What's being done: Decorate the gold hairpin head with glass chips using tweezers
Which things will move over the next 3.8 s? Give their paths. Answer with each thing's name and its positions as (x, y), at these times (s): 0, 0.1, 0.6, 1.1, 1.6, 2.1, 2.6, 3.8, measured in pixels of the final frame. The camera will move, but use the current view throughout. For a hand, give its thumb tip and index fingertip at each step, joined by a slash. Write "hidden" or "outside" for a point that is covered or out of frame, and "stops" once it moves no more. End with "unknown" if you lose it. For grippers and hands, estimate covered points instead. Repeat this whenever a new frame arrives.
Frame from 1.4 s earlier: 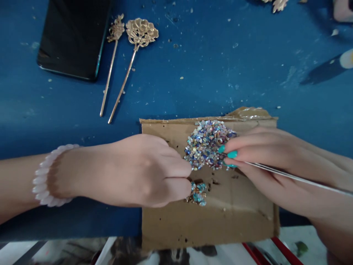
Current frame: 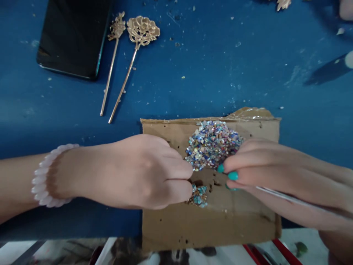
metal tweezers: (276, 194) (273, 204) (273, 205) (280, 171) (281, 162) (285, 160) (287, 160) hidden
right hand: (259, 184)/(233, 187) (259, 188)/(229, 192) (252, 189)/(227, 192) (233, 165)/(236, 164) (231, 151)/(239, 157) (230, 145)/(236, 154) (225, 141)/(229, 152) unknown

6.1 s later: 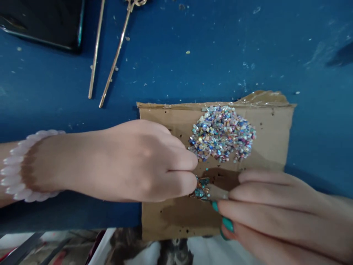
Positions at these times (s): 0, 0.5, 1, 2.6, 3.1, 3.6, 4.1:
metal tweezers: (265, 252) (255, 253) (259, 258) (321, 172) (307, 165) stops
left hand: (189, 177)/(173, 182) (186, 176)/(170, 181) (184, 176)/(170, 181) (183, 179)/(166, 183) (181, 178)/(166, 183) (185, 176)/(169, 182) (185, 176)/(166, 183)
right hand: (229, 221)/(229, 231) (221, 227)/(221, 235) (228, 246)/(226, 229) (242, 157)/(246, 160) (237, 144)/(242, 152) (241, 145)/(248, 149) (241, 149)/(249, 153)

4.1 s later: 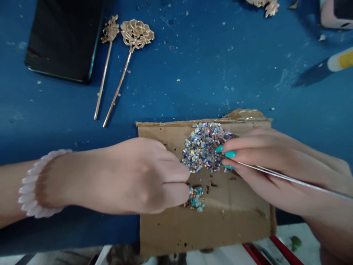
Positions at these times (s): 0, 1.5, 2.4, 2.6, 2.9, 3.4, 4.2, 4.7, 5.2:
metal tweezers: (277, 174) (275, 175) (265, 223) (265, 223) (264, 222) (262, 220) (260, 220) (257, 217) (263, 220)
gold hairpin with turquoise glass chips: (195, 197) (196, 197) (182, 200) (182, 200) (182, 199) stops
left hand: (181, 187)/(163, 195) (182, 189)/(164, 194) (175, 186)/(158, 187) (174, 183)/(160, 186) (173, 181)/(162, 190) (171, 182)/(161, 188) (173, 181)/(163, 188) stops
right hand: (228, 161)/(234, 164) (228, 159)/(230, 169) (247, 201)/(219, 200) (251, 207)/(221, 201) (230, 195)/(219, 201) (238, 208)/(220, 202) (231, 207)/(218, 202) (226, 206)/(218, 202) (232, 201)/(222, 201)

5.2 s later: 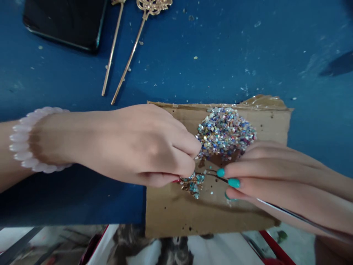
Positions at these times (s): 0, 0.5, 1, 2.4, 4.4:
metal tweezers: (281, 209) (269, 240) (266, 241) (254, 227) (276, 219)
gold hairpin with turquoise glass chips: (192, 184) (199, 175) (203, 173) (208, 169) (203, 181)
left hand: (184, 168)/(168, 171) (180, 155)/(170, 167) (186, 159)/(175, 168) (191, 158)/(176, 170) (191, 166)/(171, 174)
right hand: (247, 189)/(234, 189) (231, 212)/(235, 219) (229, 210)/(232, 221) (225, 205)/(234, 216) (260, 211)/(240, 198)

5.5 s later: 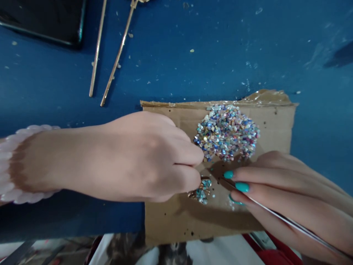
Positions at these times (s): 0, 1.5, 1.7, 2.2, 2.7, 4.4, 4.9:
metal tweezers: (287, 220) (280, 233) (280, 236) (282, 242) (290, 244) hidden hidden
gold hairpin with turquoise glass chips: (201, 190) (200, 192) (201, 192) (201, 192) (201, 189) (207, 176) (207, 176)
left hand: (180, 166)/(165, 178) (180, 167)/(160, 177) (178, 165)/(161, 178) (177, 166)/(163, 178) (177, 171)/(161, 178) (180, 160)/(182, 171) (183, 158)/(182, 172)
right hand: (245, 199)/(235, 192) (241, 216)/(226, 203) (255, 238)/(228, 203) (278, 251)/(228, 210) (225, 235)/(226, 221) unknown

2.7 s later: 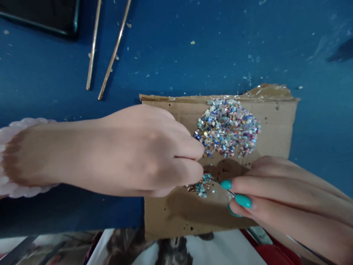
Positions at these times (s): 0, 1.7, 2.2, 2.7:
metal tweezers: (290, 238) hidden hidden (252, 238)
gold hairpin with turquoise glass chips: (201, 185) (207, 171) stops
left hand: (177, 167)/(161, 173) (180, 155)/(182, 167) stops

